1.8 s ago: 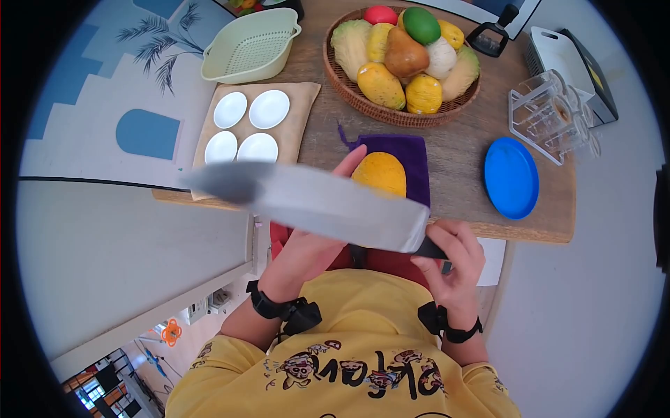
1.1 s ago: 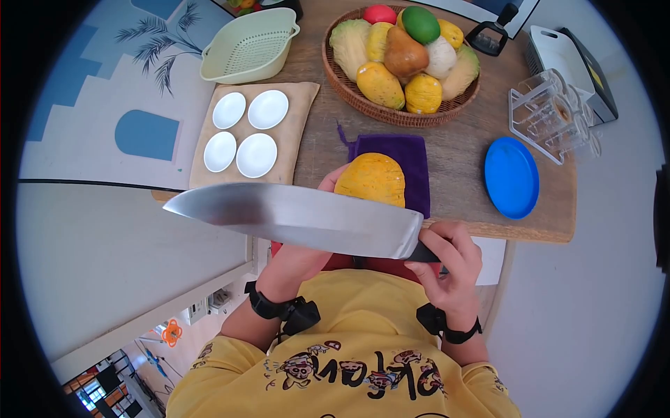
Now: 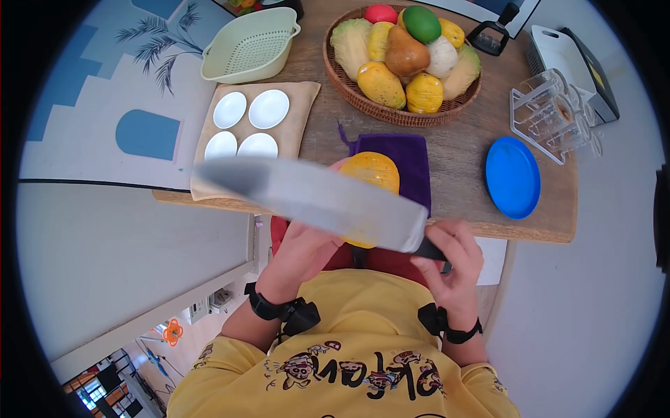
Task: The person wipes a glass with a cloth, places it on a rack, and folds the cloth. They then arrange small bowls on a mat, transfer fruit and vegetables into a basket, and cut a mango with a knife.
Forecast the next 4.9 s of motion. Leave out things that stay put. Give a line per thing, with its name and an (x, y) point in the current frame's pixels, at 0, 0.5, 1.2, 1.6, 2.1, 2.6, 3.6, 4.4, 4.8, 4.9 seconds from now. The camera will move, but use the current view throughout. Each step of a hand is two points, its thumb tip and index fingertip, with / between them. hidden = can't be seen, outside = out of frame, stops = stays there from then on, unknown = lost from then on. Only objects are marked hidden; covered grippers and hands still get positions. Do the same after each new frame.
large kitchen knife: (330, 202) (324, 207) (328, 196) (333, 195) (330, 204) (330, 201) (312, 230) (331, 201) (334, 194) (325, 209)
yellow mango with cut marks: (368, 196) (375, 189) (371, 198) (370, 186) (363, 187) (362, 182) (355, 188) (362, 198) (365, 200) (365, 191)
left hand: (344, 218)/(349, 163) (340, 205)/(355, 162) (329, 198)/(355, 165) (318, 197)/(342, 165) (321, 194)/(342, 161) (331, 188)/(336, 148) (326, 184)/(349, 159) (322, 194)/(352, 173) (327, 200)/(351, 167) (331, 198)/(351, 164)
right hand: (409, 256)/(427, 229) (406, 259)/(424, 231) (407, 260)/(425, 231) (414, 264)/(430, 235) (414, 265)/(427, 237) (410, 263)/(425, 234) (407, 269)/(419, 239) (412, 261)/(427, 234) stops

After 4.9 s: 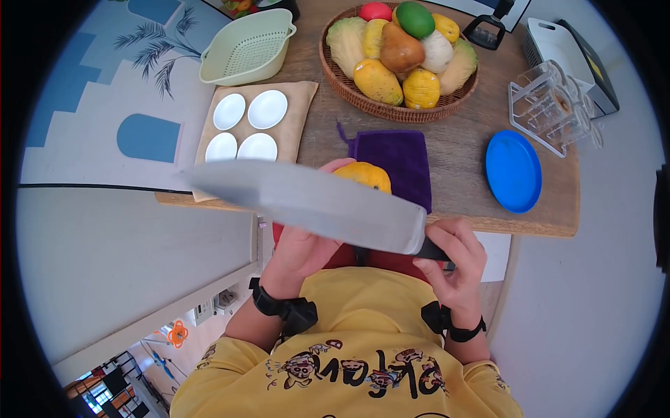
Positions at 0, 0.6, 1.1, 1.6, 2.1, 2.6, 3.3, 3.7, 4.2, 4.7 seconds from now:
large kitchen knife: (322, 205) (331, 196) (312, 229) (325, 201) (354, 171) (350, 175) (336, 193) (326, 201) (350, 174) (352, 164)
yellow mango with cut marks: (361, 186) (357, 195) (351, 187) (357, 200) (354, 211) (356, 212) (361, 197) (367, 194) (363, 196) (354, 204)
left hand: (327, 193)/(347, 160) (308, 194)/(344, 171) (316, 190)/(340, 169) (329, 192)/(347, 161) (324, 182)/(361, 170) (348, 221)/(363, 162) (323, 189)/(360, 168) (327, 198)/(353, 165) (348, 217)/(348, 154) (344, 218)/(357, 163)
right hand: (410, 260)/(424, 231) (409, 257)/(423, 229) (408, 266)/(419, 236) (409, 256)/(422, 229) (413, 245)/(428, 219) (413, 240)/(429, 217) (408, 250)/(422, 224) (404, 256)/(420, 229) (411, 246)/(426, 222) (411, 243)/(427, 219)

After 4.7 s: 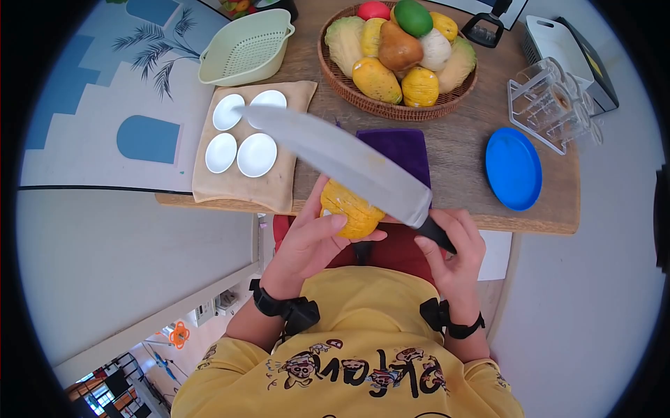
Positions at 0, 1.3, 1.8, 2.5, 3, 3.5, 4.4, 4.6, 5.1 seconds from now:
large kitchen knife: (351, 163) (324, 196) (338, 183) (325, 199) (318, 207) (332, 193) (319, 204) (353, 159) (333, 175)
yellow mango with cut marks: (354, 203) (370, 189) (367, 194) (368, 186) (368, 180) (371, 189) (364, 178) (361, 198) (358, 194)
left hand: (343, 217)/(356, 162) (352, 224)/(362, 163) (336, 203)/(355, 166) (347, 218)/(351, 166) (328, 184)/(351, 154) (324, 181)/(349, 154) (331, 199)/(354, 164) stops
right hand: (411, 242)/(427, 217) (407, 247)/(421, 221) (407, 247)/(423, 220) (402, 252)/(416, 226) (401, 252)/(414, 226) (402, 251)/(417, 223) (400, 249)/(415, 220) (409, 237)/(425, 210) (405, 240)/(418, 214)

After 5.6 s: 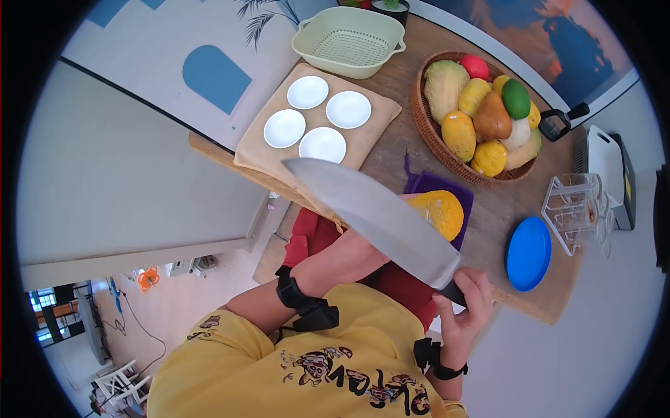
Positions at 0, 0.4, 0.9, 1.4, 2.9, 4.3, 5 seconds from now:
large kitchen knife: (382, 219) (378, 207) (362, 208) (401, 185) (478, 207) (559, 256) (556, 267)
yellow mango with cut marks: (431, 217) (419, 203) (409, 198) (398, 209) (309, 82) (304, 89) (304, 89)
left hand: (395, 211)/(416, 200) (381, 199)/(415, 183) (355, 201)/(396, 188) (370, 186)/(400, 167) (309, 98)/(310, 65) (522, 84)/(522, 62) (520, 123)/(524, 108)
right hand: (429, 293)/(453, 274) (425, 279)/(447, 262) (414, 276)/(436, 256) (424, 267)/(447, 250) (471, 282)/(487, 275) (527, 306)/(530, 300) (525, 314)/(530, 311)

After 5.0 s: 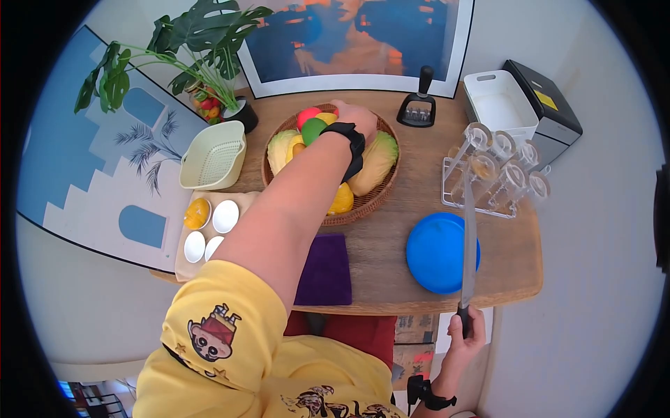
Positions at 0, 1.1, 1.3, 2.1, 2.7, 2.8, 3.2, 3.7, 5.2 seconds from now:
large kitchen knife: (469, 251) (300, 270) (304, 255) (272, 254) (246, 291) (251, 287) (243, 294) (251, 289) (277, 248)
speckled yellow mango: hidden (298, 278) (279, 288) (248, 293) (249, 278) (251, 281) (252, 281) (252, 281) (247, 287)
left hand: (358, 142)/(364, 123) (271, 271)/(297, 250) (254, 278)/(286, 257) (240, 308)/(252, 264) (241, 308)/(242, 258) (242, 312)/(243, 258) unknown
right hand: (451, 318)/(461, 311) (342, 323)/(353, 308) (334, 324)/(346, 308) (305, 321)/(315, 304) (293, 330)/(297, 311) (296, 328)/(300, 309) (294, 331)/(298, 311) (298, 330)/(300, 311) (307, 320)/(318, 300)

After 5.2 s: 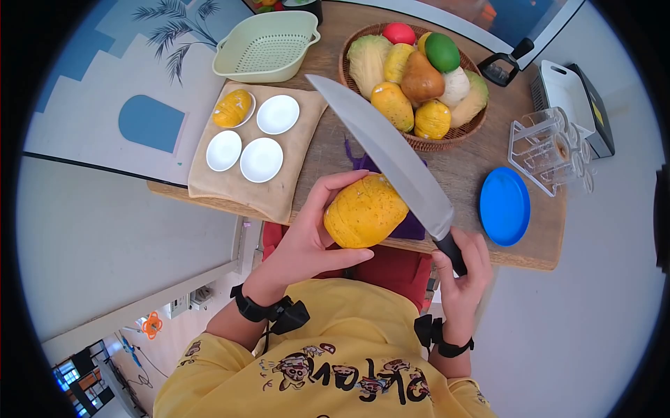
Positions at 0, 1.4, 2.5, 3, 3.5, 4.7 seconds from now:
large kitchen knife: (396, 162) (390, 163) (352, 206) (336, 217) (330, 219) (353, 210)
left hand: (372, 258)/(361, 173) (366, 245)/(343, 162) (356, 222)/(347, 168) (363, 247)/(359, 165) (375, 260)/(368, 168) (372, 263)/(365, 176)
right hand: (424, 256)/(445, 234) (424, 257)/(443, 237) (415, 268)/(435, 244) (409, 271)/(429, 246) (408, 276)/(428, 250) (415, 271)/(434, 245)

